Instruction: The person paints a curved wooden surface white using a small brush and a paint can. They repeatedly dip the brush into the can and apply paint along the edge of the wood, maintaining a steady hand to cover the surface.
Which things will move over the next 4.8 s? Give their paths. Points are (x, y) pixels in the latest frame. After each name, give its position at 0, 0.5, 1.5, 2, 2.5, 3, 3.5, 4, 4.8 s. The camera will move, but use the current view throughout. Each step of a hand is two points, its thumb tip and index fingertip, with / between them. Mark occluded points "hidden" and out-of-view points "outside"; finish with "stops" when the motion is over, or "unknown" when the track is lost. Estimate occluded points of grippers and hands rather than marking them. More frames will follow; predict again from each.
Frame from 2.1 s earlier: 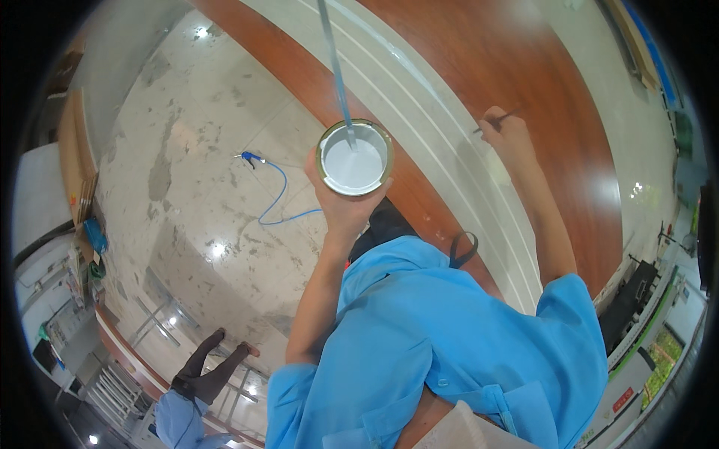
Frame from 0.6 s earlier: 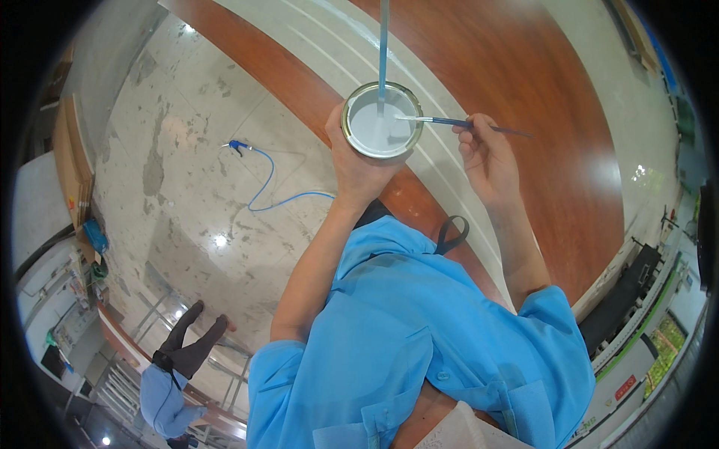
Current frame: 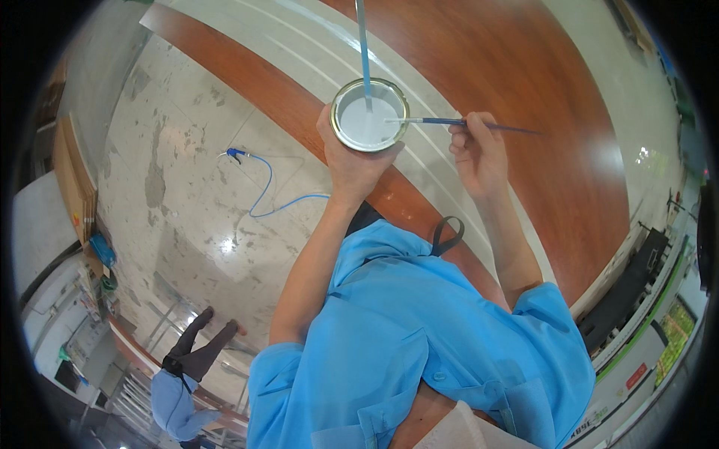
open paint can with stirring stick: (370, 114) (348, 121) (339, 134) (336, 134) (333, 132) (329, 130) (331, 132) (325, 126) (317, 121)
thin dark blue paintbrush: (463, 122) (461, 100) (475, 117) (474, 94) (432, 19) (468, 75) (448, 50) (496, 108) (475, 79)
left hand: (400, 142)/(341, 101) (384, 143)/(322, 105) (380, 157)/(307, 119) (379, 155)/(305, 119) unknown
right hand: (477, 117)/(473, 121) (463, 91)/(462, 97) (460, 105)/(462, 113) (454, 85)/(456, 93) (402, 20)/(410, 25) (448, 69)/(455, 80) (423, 45)/(430, 51) (479, 100)/(483, 112) (453, 75)/(455, 79)

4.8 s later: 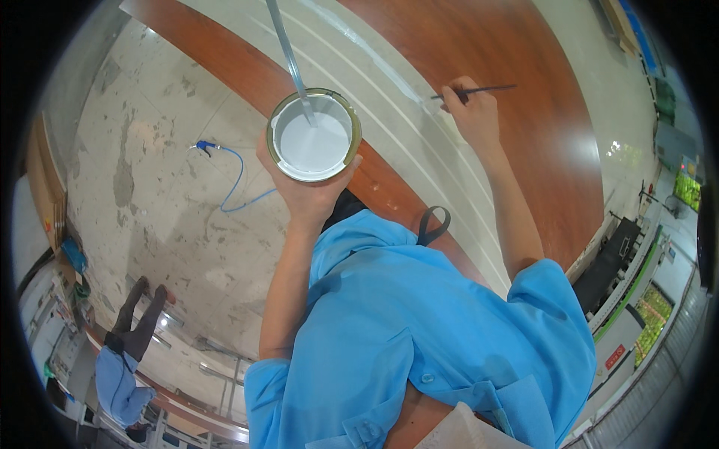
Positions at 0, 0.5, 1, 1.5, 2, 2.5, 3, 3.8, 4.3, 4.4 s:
open paint can with stirring stick: (313, 135) (313, 137) (321, 147) (338, 188) (402, 189) (442, 195) (438, 187) (421, 171) (419, 193) (419, 193)
thin dark blue paintbrush: (467, 92) (466, 99) (474, 108) (481, 137) (516, 224) (543, 216) (513, 205) (512, 165) stops
left hand: (359, 159)/(277, 120) (359, 161)/(276, 122) (366, 170)/(285, 132) (375, 210)/(306, 174) (422, 208)/(378, 170) (450, 208)/(425, 173) (453, 213)/(423, 167) (442, 194)/(404, 152) (443, 214)/(400, 176) (444, 216)/(401, 178)
right hand: (446, 87)/(447, 90) (447, 100)/(452, 103) (456, 105)/(459, 109) (466, 131)/(466, 134) (491, 218)/(490, 209) (526, 212)/(523, 207) (522, 199)/(516, 200) (523, 162)/(516, 165) (498, 150)/(495, 148) (499, 153)/(496, 151)

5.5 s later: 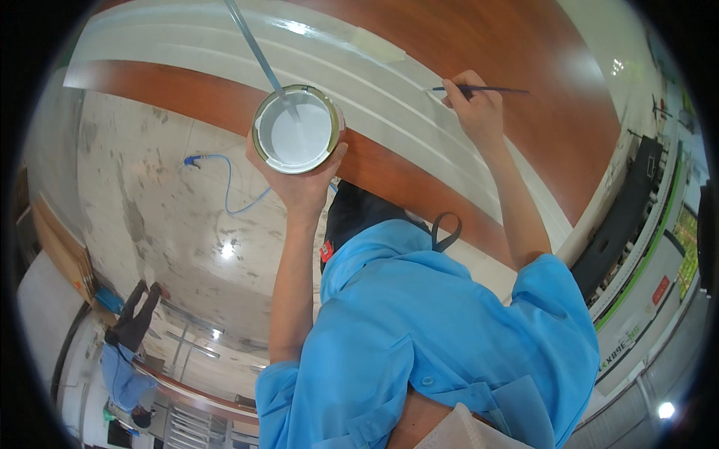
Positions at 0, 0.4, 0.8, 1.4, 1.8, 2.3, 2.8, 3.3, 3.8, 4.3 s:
open paint can with stirring stick: (297, 129) (267, 140) (260, 141) (273, 140) (289, 130) (281, 135) (268, 137) (275, 129) (267, 138) (276, 131)
thin dark blue paintbrush: (472, 89) (415, 35) (380, 11) (419, 39) (478, 87) (442, 41) (430, 40) (494, 72) (422, 25) (413, 17)
left hand: (347, 144)/(264, 120) (320, 148)/(233, 137) (313, 147)/(226, 141) (325, 148)/(242, 137) (342, 145)/(257, 121) (336, 149)/(246, 129) (321, 147)/(235, 132) (330, 141)/(245, 125) (323, 147)/(232, 135) (331, 146)/(242, 128)
right hand: (446, 82)/(451, 88) (386, 37)/(395, 42) (350, 17)/(360, 20) (392, 39)/(401, 45) (454, 81)/(459, 89) (414, 36)/(413, 38) (401, 38)/(407, 43) (463, 65)/(466, 72) (390, 25)/(395, 29) (383, 17)/(386, 22)

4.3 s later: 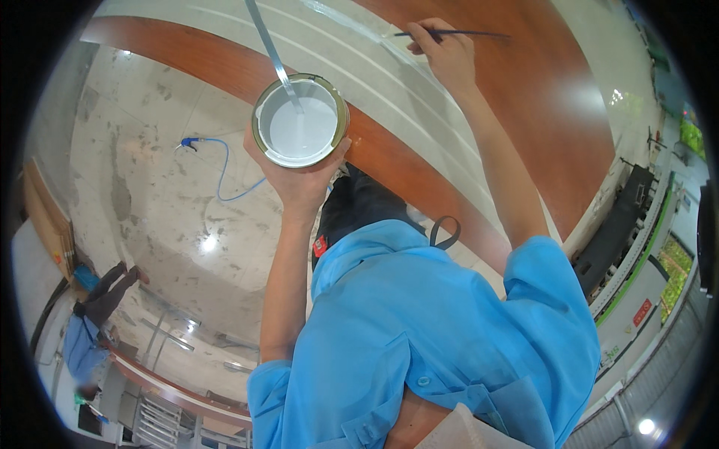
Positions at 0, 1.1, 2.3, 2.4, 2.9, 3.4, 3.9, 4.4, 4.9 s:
open paint can with stirring stick: (300, 120) (310, 121) (361, 144) (376, 147) (439, 163) (443, 167) (435, 158) (428, 147) (412, 151)
thin dark blue paintbrush: (442, 33) (499, 99) (483, 113) (515, 113) (544, 189) (550, 175) (512, 153) (512, 147) (491, 125)
left hand: (351, 143)/(266, 112) (357, 144)/(274, 107) (395, 162)/(327, 131) (407, 166)/(346, 134) (455, 178)/(415, 146) (454, 180)/(420, 152) (453, 175)/(417, 144) (450, 166)/(408, 134) (438, 166)/(390, 138)
right hand: (415, 28)/(415, 33) (478, 97)/(480, 100) (471, 107)/(473, 110) (493, 111)/(491, 112) (510, 192)/(506, 184) (528, 175)/(525, 172) (518, 148)/(512, 150) (522, 144)/(517, 143) (484, 116)/(481, 116)

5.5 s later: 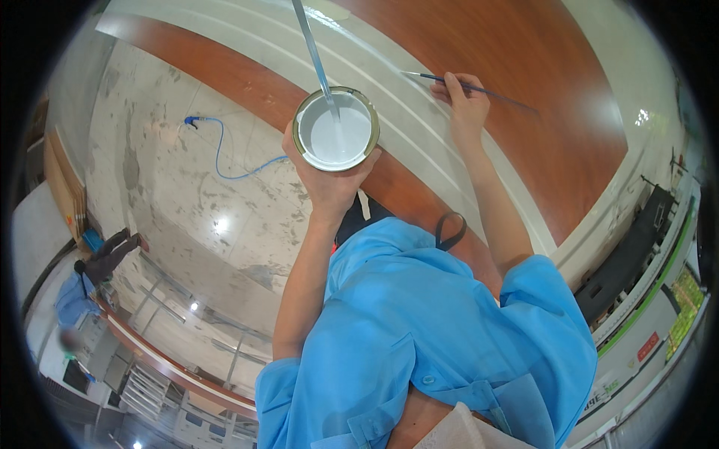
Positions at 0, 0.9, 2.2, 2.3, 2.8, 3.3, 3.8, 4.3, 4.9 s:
open paint can with stirring stick: (335, 129) (306, 136) (305, 130) (306, 131) (292, 132) (293, 130) (305, 133) (310, 150) (307, 148)
thin dark blue paintbrush: (467, 86) (427, 46) (448, 52) (431, 28) (439, 25) (446, 22) (489, 93) (412, 32) (416, 40)
left hand: (379, 151)/(304, 115) (355, 153)/(272, 127) (356, 149)/(272, 120) (357, 147)/(270, 121) (347, 137)/(252, 133) (347, 141)/(257, 124) (349, 150)/(275, 124) (350, 161)/(279, 143) (348, 159)/(276, 143)
right hand: (452, 74)/(450, 76) (406, 39)/(409, 44) (427, 51)/(431, 57) (405, 31)/(411, 31) outside (423, 19)/(426, 27) (470, 89)/(475, 97) (397, 41)/(405, 46) (398, 42)/(405, 49)

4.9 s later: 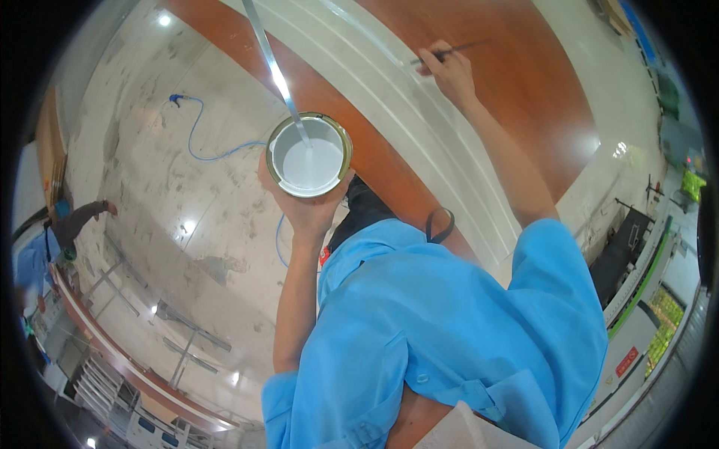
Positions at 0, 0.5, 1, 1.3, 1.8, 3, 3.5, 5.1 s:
open paint can with stirring stick: (309, 155) (350, 150) (378, 152) (386, 152) (388, 146) (371, 126) (347, 138) (334, 155)
thin dark blue paintbrush: (443, 53) (519, 129) (497, 169) (500, 163) (482, 145) (467, 120) (442, 86) (433, 45)
left hand: (354, 174)/(274, 144) (377, 172)/(316, 132) (404, 171)/(347, 128) (407, 172)/(355, 127) (408, 170)/(361, 126) (399, 150)/(350, 111) (382, 161)/(318, 124) (373, 172)/(298, 144)
right hand: (423, 51)/(427, 60) (492, 119)/(488, 120) (445, 169)/(443, 161) (453, 163)/(451, 156) (490, 135)/(481, 138) (477, 119)/(471, 116) (423, 75)/(420, 73) (412, 48)/(413, 50)

